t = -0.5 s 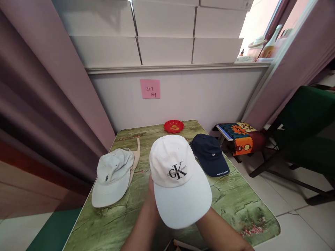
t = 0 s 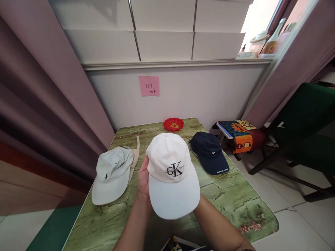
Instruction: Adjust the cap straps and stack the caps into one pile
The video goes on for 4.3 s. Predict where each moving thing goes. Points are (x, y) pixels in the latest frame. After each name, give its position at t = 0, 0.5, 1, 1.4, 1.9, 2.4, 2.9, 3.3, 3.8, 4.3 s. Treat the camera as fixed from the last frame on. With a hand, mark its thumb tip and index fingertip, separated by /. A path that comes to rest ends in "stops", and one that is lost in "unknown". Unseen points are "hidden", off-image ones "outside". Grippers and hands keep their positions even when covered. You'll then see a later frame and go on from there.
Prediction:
white cap with CK logo: (172, 174) (160, 174) (165, 174) (171, 175) (171, 184) (167, 192) (170, 203) (169, 202) (172, 183) (164, 164)
left hand: (151, 154)/(166, 148) (144, 156)/(158, 149) (144, 162)/(151, 150) (146, 161)/(153, 155) (137, 174)/(149, 166) (146, 171)/(144, 176) (157, 180)/(154, 186) (150, 177)/(147, 183) (140, 162)/(149, 159) (149, 167)/(153, 158)

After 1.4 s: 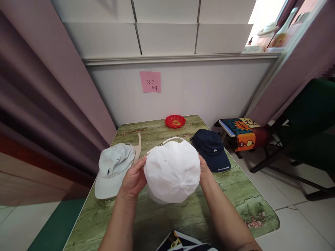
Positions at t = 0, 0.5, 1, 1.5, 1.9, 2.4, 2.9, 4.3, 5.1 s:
white cap with CK logo: (172, 172) (172, 181) (168, 188) (171, 199) (170, 198) (173, 179) (165, 160) (211, 139) (211, 144)
left hand: (147, 157)/(155, 152) (138, 170)/(150, 163) (147, 168)/(146, 172) (158, 177)/(155, 182) (151, 173)/(149, 179) (141, 158)/(150, 155) (150, 164)/(154, 155) (174, 193)/(176, 195) (173, 194)/(176, 195)

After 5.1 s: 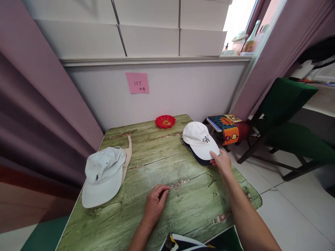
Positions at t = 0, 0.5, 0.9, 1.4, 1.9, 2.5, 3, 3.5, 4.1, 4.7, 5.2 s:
pale cap with small polo logo: (104, 176) (104, 176) (104, 176) (104, 176) (104, 176) (110, 175) (108, 175) (126, 163) (166, 169) (168, 184) (164, 162)
left hand: (168, 190)/(170, 191) (167, 191)/(170, 191) (168, 191)/(170, 191) (168, 192)/(171, 193) (168, 194)/(172, 195) (106, 157)/(96, 158) (98, 160)/(95, 162) (125, 145)/(120, 147) (150, 167)/(148, 173) (145, 174)/(157, 164) (140, 156)/(148, 154)
right hand: (210, 151)/(218, 150) (210, 154)/(215, 152) (212, 151)/(222, 144) (199, 156)/(211, 145) (172, 163)/(171, 161) (165, 165)/(164, 166) (165, 165)/(164, 166) (165, 168)/(160, 167) (179, 154)/(167, 155) (178, 158)/(166, 163) (182, 142)/(175, 141)

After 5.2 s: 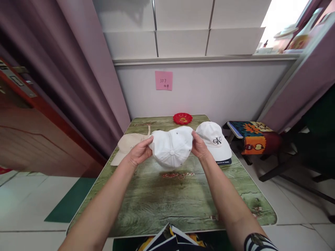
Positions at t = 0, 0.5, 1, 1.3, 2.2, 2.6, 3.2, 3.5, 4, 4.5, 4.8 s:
pale cap with small polo logo: (172, 147) (171, 160) (169, 167) (167, 166) (167, 166) (167, 166) (167, 166) (166, 166) (166, 164) (167, 163) (168, 165)
left hand: (154, 137)/(160, 137) (160, 160)/(161, 156) (165, 163)/(165, 158) (163, 165)/(161, 162) (162, 164)/(156, 161) (162, 166)/(160, 165) (167, 167)/(165, 167) (166, 166)/(163, 166) (158, 164)/(156, 164) (160, 164)/(160, 164) (162, 165)/(160, 164)
right hand: (191, 132)/(185, 131) (189, 160)/(186, 158) (170, 156)/(171, 156) (169, 164)/(173, 166) (169, 159)/(171, 156) (165, 164)/(166, 165) (166, 163)/(164, 162) (165, 162)/(165, 166) (173, 157)/(172, 156) (169, 163)/(166, 164) (176, 158)/(174, 160)

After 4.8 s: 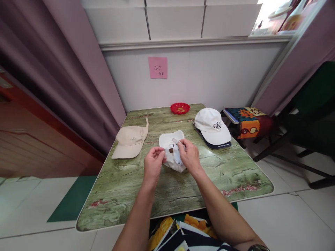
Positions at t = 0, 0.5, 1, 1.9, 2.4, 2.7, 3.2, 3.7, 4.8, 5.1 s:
left hand: (167, 151)/(164, 150) (174, 155)/(169, 154) (175, 152)/(171, 152) (166, 150)/(163, 150) (164, 150)/(162, 150) (165, 150)/(163, 150) (164, 149)/(162, 149) (166, 149)/(164, 149) stops
right hand: (179, 143)/(177, 146) (171, 149)/(172, 149) (172, 146)/(173, 147) (172, 149)/(170, 151) (170, 149)/(170, 153) (171, 149)/(169, 152) (170, 150)/(168, 154) (169, 150)/(168, 153) (172, 150)/(170, 147) (173, 151)/(172, 152)

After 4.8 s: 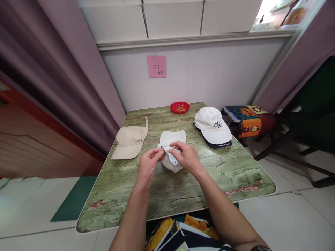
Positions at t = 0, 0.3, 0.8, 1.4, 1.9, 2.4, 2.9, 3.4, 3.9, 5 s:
pale cap with small polo logo: (172, 150) (172, 151) (173, 150) (172, 149) (173, 149) (173, 149) (174, 149) (173, 149) (174, 149) (174, 136)
left hand: (166, 151)/(163, 151) (165, 152)/(163, 151) (166, 152)/(165, 152) (164, 150)/(163, 149) (166, 151)/(166, 151) (163, 150)/(162, 150) (164, 151)/(163, 152) (165, 152)/(162, 154) (168, 152)/(163, 142) (170, 140)/(169, 137)
right hand: (171, 150)/(170, 147) (173, 151)/(171, 152) (171, 153)/(170, 152) (172, 149)/(171, 152) (173, 150)/(173, 153) (183, 141)/(178, 147) (180, 151)/(178, 153) (175, 154)/(173, 154) (171, 152)/(170, 152) (182, 142)/(179, 134)

